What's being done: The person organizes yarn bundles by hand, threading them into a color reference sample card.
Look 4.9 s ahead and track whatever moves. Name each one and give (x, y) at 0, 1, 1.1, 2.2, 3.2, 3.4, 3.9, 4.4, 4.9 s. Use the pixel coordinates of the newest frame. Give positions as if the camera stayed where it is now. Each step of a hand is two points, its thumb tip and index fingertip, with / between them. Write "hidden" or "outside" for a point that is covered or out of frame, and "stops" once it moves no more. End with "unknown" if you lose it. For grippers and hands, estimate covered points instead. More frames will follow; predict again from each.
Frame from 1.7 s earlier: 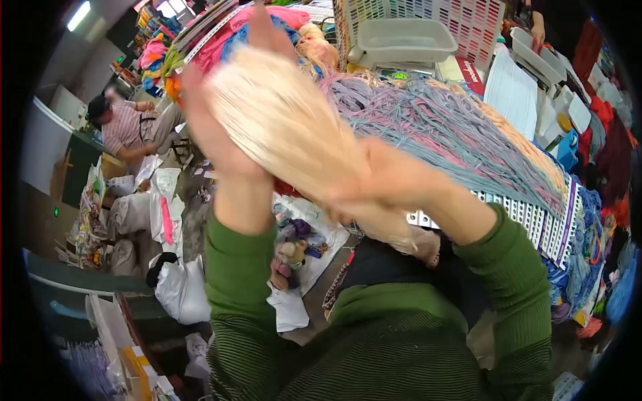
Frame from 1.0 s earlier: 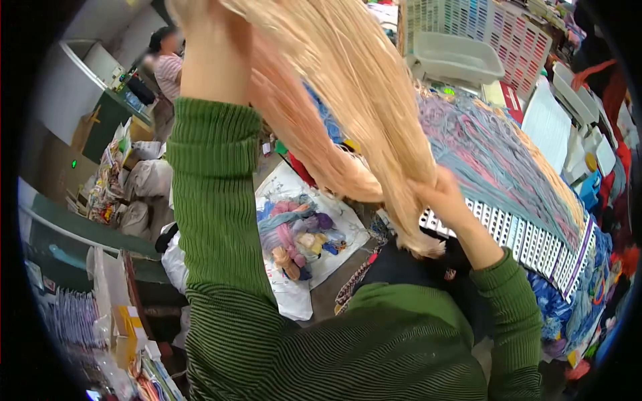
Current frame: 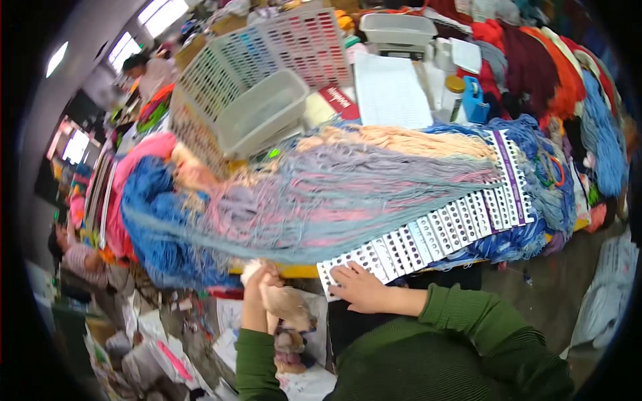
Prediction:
pale peach yarn bundle: (276, 296) (289, 309) (299, 311) (354, 307) (369, 303) (367, 308) (362, 301) (358, 295) (351, 293)
left hand: (265, 267)/(269, 270) (273, 303)/(284, 299) (285, 310)/(298, 306) (356, 302)/(384, 283) (391, 297)/(404, 283) (389, 297)/(402, 286) (385, 291)/(398, 285) (381, 283)/(398, 280) (376, 283)/(390, 279)
right hand: (348, 300)/(336, 289) (339, 282)/(331, 273) (339, 285)/(330, 276) (396, 300)/(389, 300) (406, 297)/(398, 297) (404, 298)/(398, 299) (403, 292)/(397, 295) (403, 289)/(395, 290) (393, 292)/(391, 294)

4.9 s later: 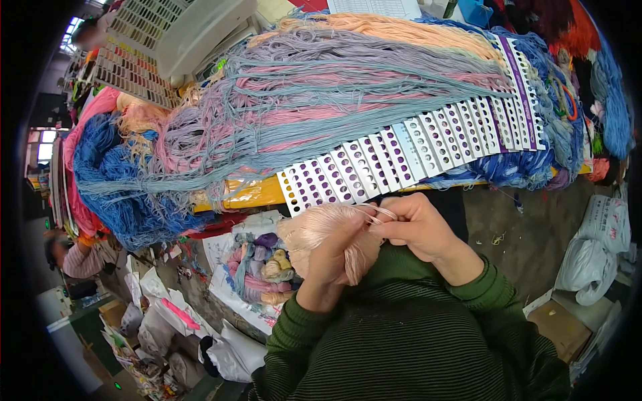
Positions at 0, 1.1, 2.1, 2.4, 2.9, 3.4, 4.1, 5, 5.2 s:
pale peach yarn bundle: (321, 233) (313, 238) (253, 249) (238, 272) (258, 194) (258, 195) (257, 197) (200, 235) (247, 224)
small bunch of peach strands: hidden hidden (324, 223) (467, 106) (333, 118) (335, 122) (342, 130) (254, 197) (254, 197)
left hand: (355, 217)/(375, 209) (351, 224)/(369, 200) (250, 249)/(260, 253) (206, 273)/(213, 275) (284, 185)/(288, 194) (282, 189)/(285, 193) (274, 201)/(279, 197) (210, 247)/(227, 229) (248, 224)/(280, 200)
right hand: (379, 229)/(376, 230) (369, 222)/(362, 225) (413, 194)/(413, 201) (551, 37)/(547, 32) (288, 180)/(286, 173) (287, 205)/(281, 183) (292, 186)/(285, 175) (288, 211)/(286, 198) (290, 222)/(288, 218)

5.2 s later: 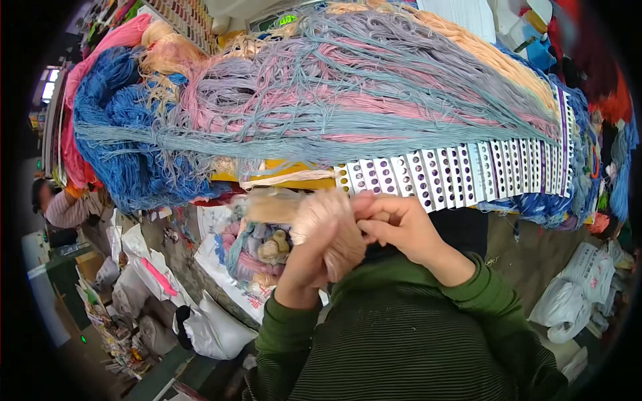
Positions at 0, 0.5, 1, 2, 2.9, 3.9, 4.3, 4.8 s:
pale peach yarn bundle: (319, 219) (333, 218) (334, 217) (335, 223) (337, 224) (336, 224) (336, 226) (313, 230)
left hand: (329, 222)/(358, 195) (367, 222)/(377, 199) (369, 213)/(384, 198) (366, 218)/(380, 204) (374, 227)/(383, 210) (362, 216)/(385, 203) (367, 218)/(380, 203) (298, 219)/(303, 225)
right hand: (367, 222)/(363, 218) (393, 218)/(385, 219) (395, 223)/(388, 222) (403, 219)/(392, 222) (398, 226)/(393, 230) (387, 226)/(387, 232) (386, 227)/(383, 228) (444, 204)/(437, 202)

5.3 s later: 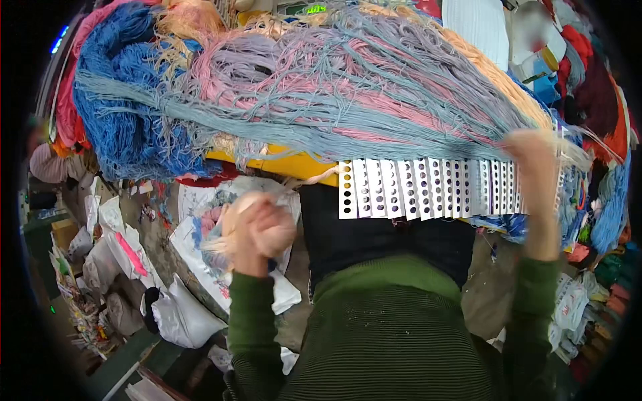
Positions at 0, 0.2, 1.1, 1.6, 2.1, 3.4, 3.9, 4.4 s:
pale peach yarn bundle: (244, 221) (286, 187) (311, 171) (334, 176) (193, 195) (192, 294) (278, 241) (359, 246)
small bunch of peach strands: (557, 145) (479, 146) (459, 155) (453, 160) (238, 163) (329, 167) stops
left hand: (253, 200)/(255, 202) (346, 174)/(347, 177) (336, 169)/(336, 174) (358, 183)/(361, 178) (112, 155)/(127, 148) (120, 332)/(115, 238) (312, 259)/(349, 236) (387, 259)/(404, 229)
right hand: (529, 152)/(520, 143) (382, 173)/(383, 170) (371, 194)/(372, 171) (378, 177)/(377, 164) (356, 187)/(365, 163) (258, 311)/(247, 292) (373, 251)/(372, 246) (418, 248)/(406, 256)

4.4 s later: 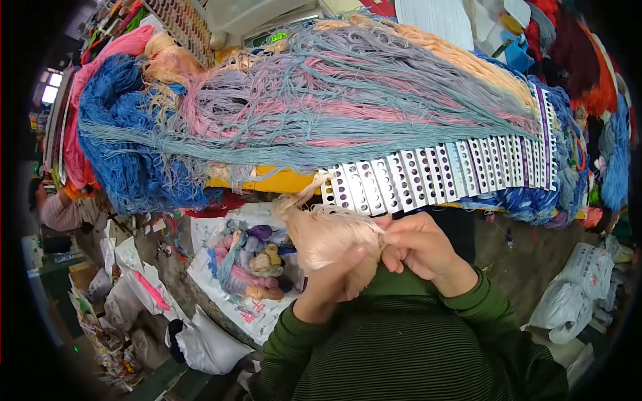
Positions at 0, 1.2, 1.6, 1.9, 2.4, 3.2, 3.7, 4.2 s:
pale peach yarn bundle: (331, 239) (349, 233) (352, 233) (351, 235) (353, 239) (356, 240) (359, 237) (361, 238)
left hand: (353, 245)/(375, 218) (373, 231)/(391, 222) (377, 233)/(399, 221) (378, 234)/(398, 225) (380, 238)/(399, 223) (372, 236)/(396, 217) (374, 234)/(398, 221) (379, 237)/(400, 220)
right hand: (391, 233)/(380, 243) (411, 232)/(399, 241) (415, 229)/(404, 237) (411, 235)/(401, 243) (417, 235)/(402, 240) (417, 232)/(407, 233) (407, 239)/(402, 242) (419, 238)/(412, 237)

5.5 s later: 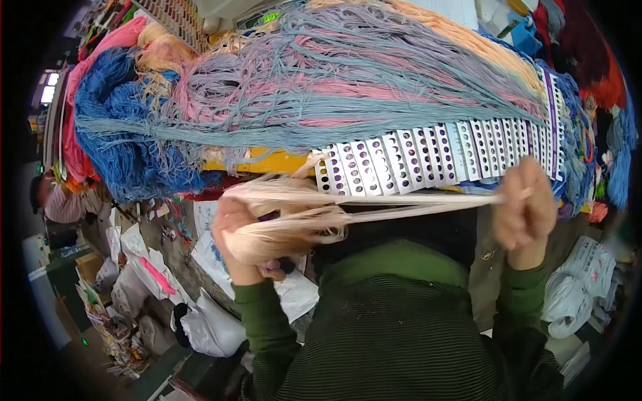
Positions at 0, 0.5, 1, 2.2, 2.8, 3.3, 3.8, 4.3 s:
pale peach yarn bundle: (276, 223) (236, 209) (300, 164) (256, 180) (258, 198) (343, 198) stops
small bunch of peach strands: (411, 206) (520, 98) (444, 111) (336, 144) (327, 157) stops
left hand: (226, 210)/(231, 212) (271, 182)/(281, 183) (337, 164)/(340, 170) (253, 179)/(262, 166) (263, 205)/(293, 188) (364, 199)/(387, 184) (377, 196)/(400, 187) (374, 197)/(390, 186)
right hand: (527, 192)/(524, 200) (475, 116)/(472, 112) (348, 175)/(347, 149) (347, 171)/(350, 144) (357, 185)/(361, 172) (394, 199)/(384, 200) (401, 204)/(389, 204) (399, 200)/(391, 201)

